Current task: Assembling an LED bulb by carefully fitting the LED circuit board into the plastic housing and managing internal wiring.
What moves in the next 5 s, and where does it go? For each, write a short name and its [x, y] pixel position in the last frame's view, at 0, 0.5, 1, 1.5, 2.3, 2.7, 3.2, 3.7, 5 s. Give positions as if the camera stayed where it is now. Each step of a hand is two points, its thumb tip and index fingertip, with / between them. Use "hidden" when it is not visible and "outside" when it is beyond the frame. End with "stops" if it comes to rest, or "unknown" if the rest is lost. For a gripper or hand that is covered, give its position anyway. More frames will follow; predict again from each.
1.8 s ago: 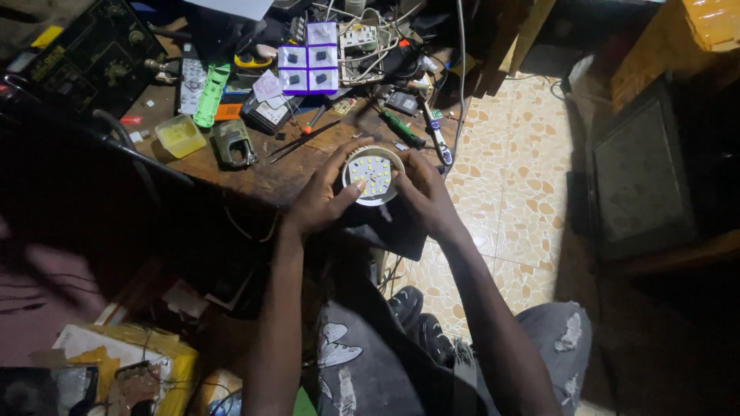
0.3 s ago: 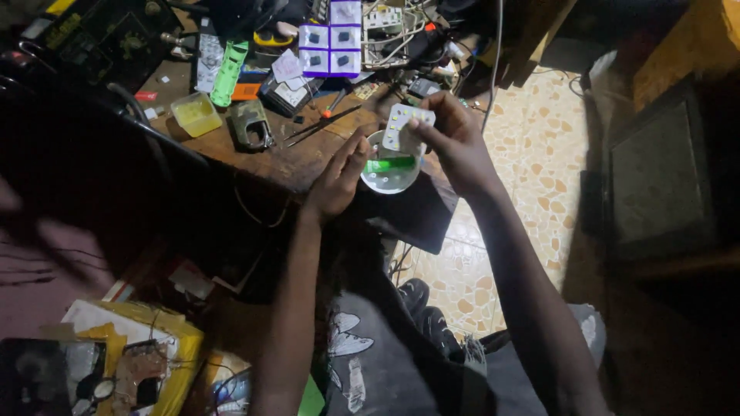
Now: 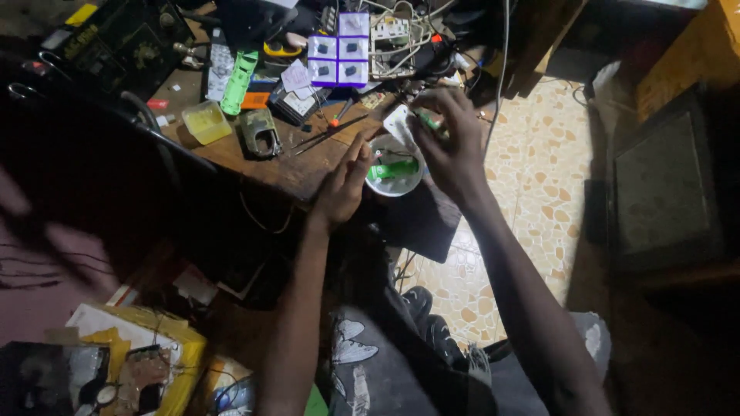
round white plastic bulb housing: [393, 166] [393, 179] [394, 176] [392, 169] [397, 171] [400, 170] [401, 175] stops
white square LED circuit board: [404, 126] [418, 143] [415, 142] [425, 138] [416, 142] [432, 166] [423, 160] [406, 173] [401, 177]
left hand: [374, 154]/[373, 132] [376, 154]/[400, 144] [377, 156]/[402, 142] [380, 168]/[396, 134] [383, 173]/[398, 136] [386, 155]/[401, 137] [387, 169]/[401, 146] [384, 169]/[402, 143] [397, 177]/[409, 142]
right hand: [404, 120]/[408, 106] [413, 169]/[408, 181] [399, 177]/[396, 173] [442, 154]/[441, 139] [407, 176]/[413, 146] [423, 170]/[420, 147] [417, 180]/[434, 146] [397, 196]/[426, 147] [400, 194]/[415, 152]

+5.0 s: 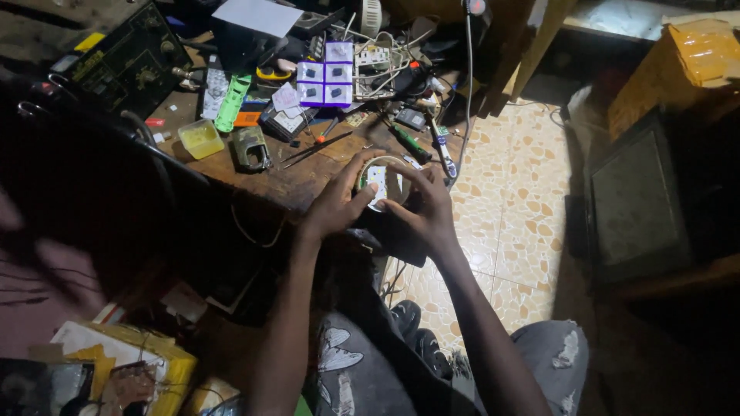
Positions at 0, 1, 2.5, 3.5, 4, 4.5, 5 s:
right hand: [382, 202]/[394, 162] [386, 196]/[397, 160] [389, 186]/[404, 170] stops

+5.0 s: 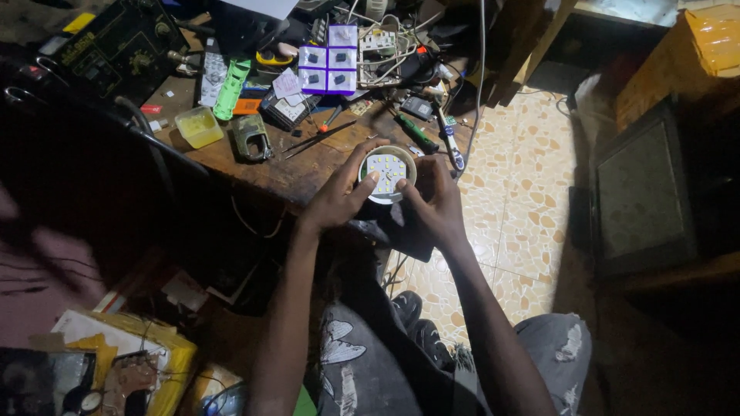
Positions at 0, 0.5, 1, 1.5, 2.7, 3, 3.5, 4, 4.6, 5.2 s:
round white plastic bulb housing: [387, 174] [387, 175] [386, 175] [386, 175] [387, 177] [388, 176] [388, 177] [382, 172] [378, 171] [372, 174]
white square LED circuit board: [386, 174] [387, 175] [385, 175] [384, 174] [386, 176] [387, 176] [388, 176] [381, 172] [377, 171] [371, 174]
left hand: [374, 176]/[388, 145] [374, 173]/[388, 145] [373, 175]/[387, 143] [375, 176]/[385, 142] [376, 173]/[388, 145] [379, 174]/[391, 146] [382, 174]/[393, 146] [372, 166]/[380, 141] [370, 166]/[373, 144] [366, 170]/[371, 144]
right hand: [395, 179]/[409, 166] [406, 172]/[409, 165] [387, 186]/[407, 164] [381, 190]/[402, 155] [389, 181]/[400, 162] [390, 180]/[402, 162] [392, 179]/[402, 162] [373, 243]/[402, 227] [243, 401]/[260, 404] [384, 243]/[386, 253]

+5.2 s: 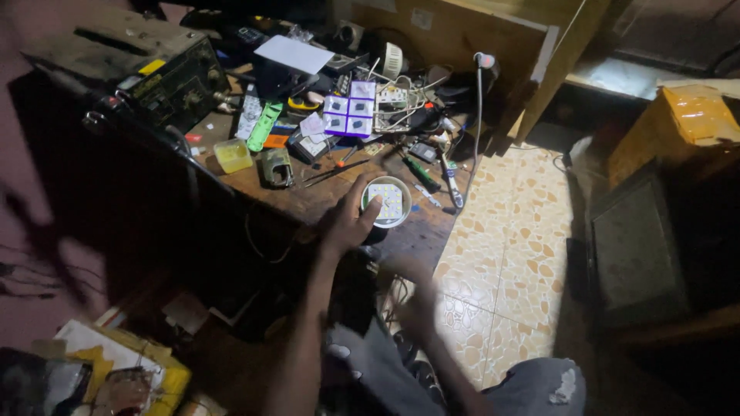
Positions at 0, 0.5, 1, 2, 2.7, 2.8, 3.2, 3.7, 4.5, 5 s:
round white plastic bulb housing: [386, 202] [387, 205] [344, 189] [356, 183] [356, 185] [353, 185] [351, 184] [353, 182] [364, 189] [365, 191]
white square LED circuit board: [385, 202] [386, 205] [343, 190] [355, 183] [355, 185] [352, 185] [350, 184] [352, 182] [362, 190] [362, 190]
green-handled screwdriver: [420, 172] [421, 161] [464, 171] [428, 185] [415, 198] [415, 194] [418, 183] [410, 194] [394, 200] [383, 195]
left hand: [381, 198]/[387, 177] [379, 201]/[387, 176] [334, 192]/[325, 170] [347, 184]/[343, 157] [346, 185]/[342, 160] [345, 186]/[341, 161] [343, 184]/[336, 161] [345, 182]/[338, 159] [352, 191]/[354, 167] [357, 190]/[357, 167]
right hand: [392, 264]/[394, 274] [412, 168]/[423, 160] [469, 176]/[460, 172] [427, 196]/[417, 177] [401, 206]/[400, 176] [411, 208]/[406, 171] [410, 202]/[404, 175] [404, 209]/[398, 185] [393, 213]/[380, 183] [386, 205]/[376, 183]

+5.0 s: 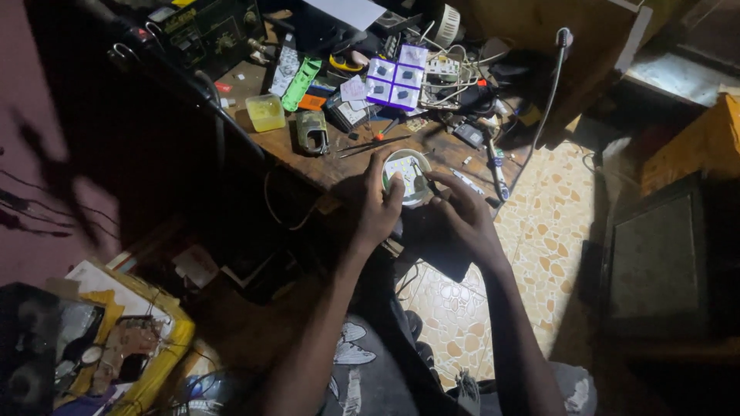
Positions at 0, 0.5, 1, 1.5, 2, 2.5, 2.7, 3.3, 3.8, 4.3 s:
green-handled screwdriver: [431, 187] [460, 192] [449, 183] [478, 180] [485, 189] [476, 187] [481, 190] [465, 199] [471, 206] [477, 207]
right hand: [432, 199]/[423, 172] [452, 201]/[448, 162] [447, 195]/[434, 173] [464, 200]/[469, 174] [473, 192]/[469, 176] [466, 194]/[458, 177] [472, 196]/[466, 178] [472, 214]/[450, 184] [473, 217]/[460, 194] [474, 214]/[461, 194]

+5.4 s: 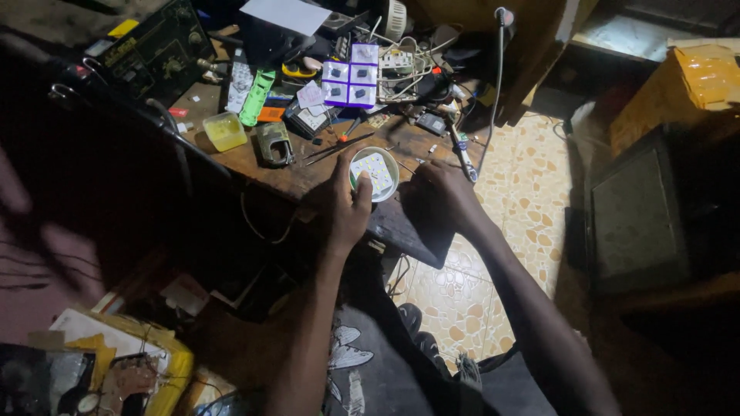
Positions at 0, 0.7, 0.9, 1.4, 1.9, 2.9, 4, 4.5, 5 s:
round white plastic bulb housing: [373, 174] [380, 176] [378, 177] [388, 182] [384, 177] stops
green-handled screwdriver: [417, 173] [409, 159] [405, 162] [405, 161] [409, 159] [408, 167] [404, 173] [431, 187] [429, 188]
left hand: [363, 176]/[365, 146] [372, 175]/[374, 145] [369, 178]/[370, 147] [379, 181]/[384, 152] [377, 180]/[382, 151] stops
right hand: [410, 186]/[409, 182] [388, 165]/[388, 157] [388, 162]/[387, 158] [396, 164]/[395, 160] [393, 166]/[394, 161] [400, 174]/[400, 163] [394, 180]/[400, 163] [425, 193]/[415, 176] [422, 194]/[411, 179]

